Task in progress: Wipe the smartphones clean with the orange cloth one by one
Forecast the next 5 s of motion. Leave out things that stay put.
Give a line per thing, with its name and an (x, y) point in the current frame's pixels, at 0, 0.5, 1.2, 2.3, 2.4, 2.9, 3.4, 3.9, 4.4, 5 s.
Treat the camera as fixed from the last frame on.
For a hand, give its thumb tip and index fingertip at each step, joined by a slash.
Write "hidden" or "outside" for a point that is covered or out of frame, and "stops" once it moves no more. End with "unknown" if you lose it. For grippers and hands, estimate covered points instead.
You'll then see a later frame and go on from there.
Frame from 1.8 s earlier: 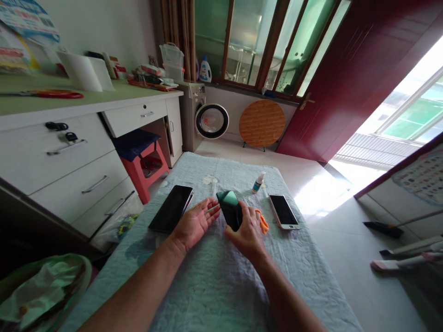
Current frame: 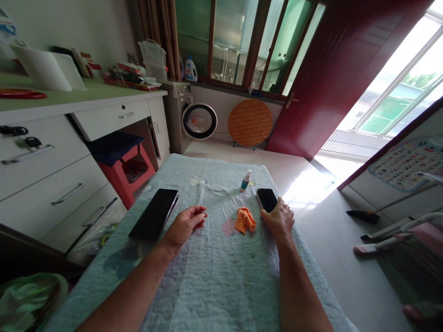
black smartphone: (155, 213) (155, 213) (154, 213) (158, 207) (162, 204) (199, 219) (197, 221) (213, 229) (214, 229) (215, 225)
orange cloth: (245, 220) (245, 220) (245, 220) (240, 216) (240, 216) (239, 216) (232, 213) (229, 208) (219, 211) (219, 244)
left hand: (208, 215)/(206, 210) (208, 215)/(207, 210) (180, 200)/(178, 188) (170, 205)/(161, 191) (174, 205)/(167, 190) (204, 222)/(201, 203) (203, 222)/(193, 211) (216, 250)/(212, 212) (209, 257)/(213, 210) (214, 254)/(212, 211)
right hand: (265, 210)/(279, 199) (265, 210)/(279, 197) (259, 202)/(270, 191) (236, 217)/(238, 205) (238, 219)/(238, 205) (239, 216)/(241, 213) (236, 219)/(233, 213) (235, 218)/(228, 209) (223, 216)/(215, 211) (222, 248)/(215, 252)

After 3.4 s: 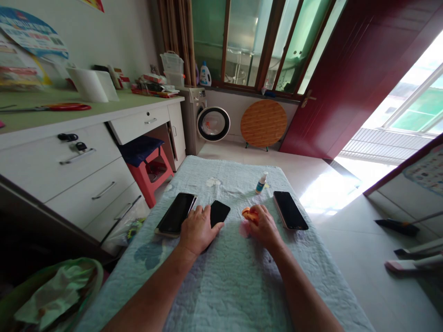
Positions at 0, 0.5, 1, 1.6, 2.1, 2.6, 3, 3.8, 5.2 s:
black smartphone: (213, 221) (230, 229) (230, 229) (231, 226) stops
orange cloth: (249, 215) (247, 210) (236, 212) (238, 245) (242, 207) (242, 215) (241, 202) (231, 245) (225, 244)
left hand: (220, 223)/(210, 211) (233, 251)/(228, 212) (227, 257)/(230, 211) (231, 255)/(228, 212) (229, 253)/(229, 213) (230, 255)/(230, 215) (230, 256)/(229, 213) (233, 256)/(228, 210) (222, 254)/(226, 207)
right hand: (253, 222)/(250, 215) (252, 220)/(245, 211) (240, 218)/(232, 212) (240, 249)/(233, 252) (244, 209)/(239, 208) (245, 219)/(238, 216) (242, 205)/(237, 205) (235, 245)/(228, 254) (232, 243)/(222, 256)

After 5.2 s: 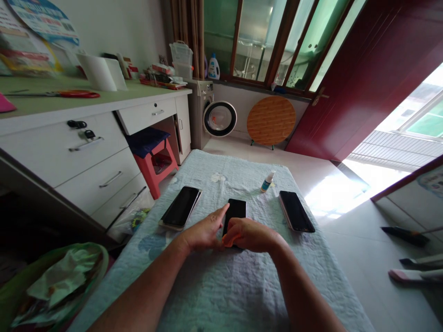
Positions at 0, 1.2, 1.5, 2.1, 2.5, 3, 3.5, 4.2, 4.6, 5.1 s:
orange cloth: (229, 241) (237, 205) (238, 198) (245, 200) (240, 199) (240, 199) (242, 199) (251, 207) (248, 218) (250, 209)
left hand: (225, 250)/(231, 203) (227, 250)/(235, 208) (229, 247)/(237, 214) (233, 251)/(236, 223) (238, 251)/(236, 223) (239, 251)/(236, 220) (241, 252)/(237, 221) (243, 249)/(235, 220) (240, 244)/(231, 216) (238, 243)/(231, 216)
right hand: (236, 240)/(226, 252) (232, 205)/(227, 204) (244, 202)/(236, 199) (248, 202)/(241, 200) (244, 200)/(237, 199) (244, 200)/(239, 199) (244, 199)/(241, 199) (254, 207)/(250, 209) (251, 221)/(249, 228) (252, 209)/(249, 213)

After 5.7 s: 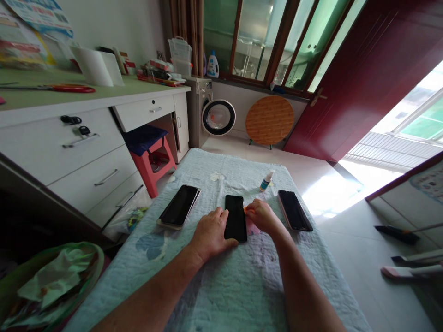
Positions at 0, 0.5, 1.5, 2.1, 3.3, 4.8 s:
orange cloth: (246, 209) (250, 235) (238, 200) (220, 224) hidden hidden
left hand: (237, 243)/(229, 215) (237, 242)/(228, 213) (237, 237)/(241, 238) (241, 253)/(244, 244) (238, 254)/(244, 237) (238, 254)/(247, 243)
right hand: (249, 211)/(245, 216) (252, 234)/(255, 242) (239, 203)/(234, 201) (230, 221)/(219, 228) (226, 227)/(221, 233) (227, 203)/(223, 208)

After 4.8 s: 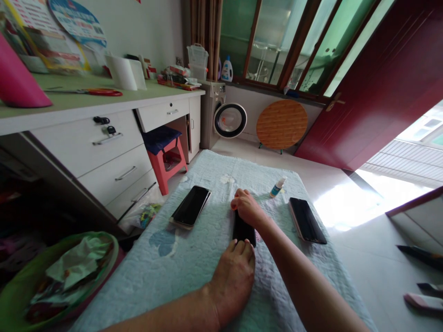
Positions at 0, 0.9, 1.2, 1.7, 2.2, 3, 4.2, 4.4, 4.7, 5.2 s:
orange cloth: hidden hidden (236, 206) (237, 220) (251, 201) (250, 238) (252, 243) (246, 240) (241, 232) (248, 227)
left hand: (247, 260)/(256, 250) (246, 260)/(255, 250) (247, 261)/(254, 251) (247, 260)/(254, 255) (247, 263)/(254, 253) (241, 242)/(240, 231) (240, 245)/(241, 225) (242, 243)/(242, 221) stops
right hand: (237, 207)/(233, 212) (238, 197)/(233, 201) (239, 205)/(231, 208) (240, 219)/(234, 223) (252, 203)/(247, 202) (255, 238)/(247, 243) (257, 244)/(251, 247) (248, 240)/(243, 244) (243, 231)/(238, 235) (249, 229)/(243, 229)

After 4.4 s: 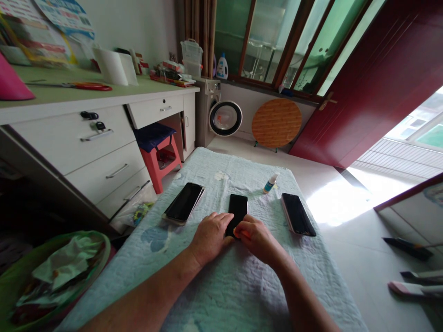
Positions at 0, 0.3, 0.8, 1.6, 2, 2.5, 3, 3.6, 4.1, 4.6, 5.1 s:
orange cloth: (239, 233) (233, 226) (240, 221) (244, 235) (246, 230) (251, 223) (255, 231) stops
left hand: (235, 237)/(235, 216) (233, 236)/(234, 213) (234, 237)/(235, 214) (235, 240)/(236, 215) (232, 239)/(236, 217) (233, 239)/(236, 217) (235, 238)/(237, 217) (228, 223)/(234, 211) (229, 223)/(233, 212) (229, 219)/(230, 208) (230, 216)/(229, 206)
right hand: (240, 233)/(235, 238) (236, 225)/(231, 229) (242, 223)/(236, 223) (246, 238)/(238, 242) (252, 234)/(243, 235) (253, 226)/(248, 227) (250, 219)/(248, 222) (251, 215)/(250, 219) (249, 216)/(249, 219) stops

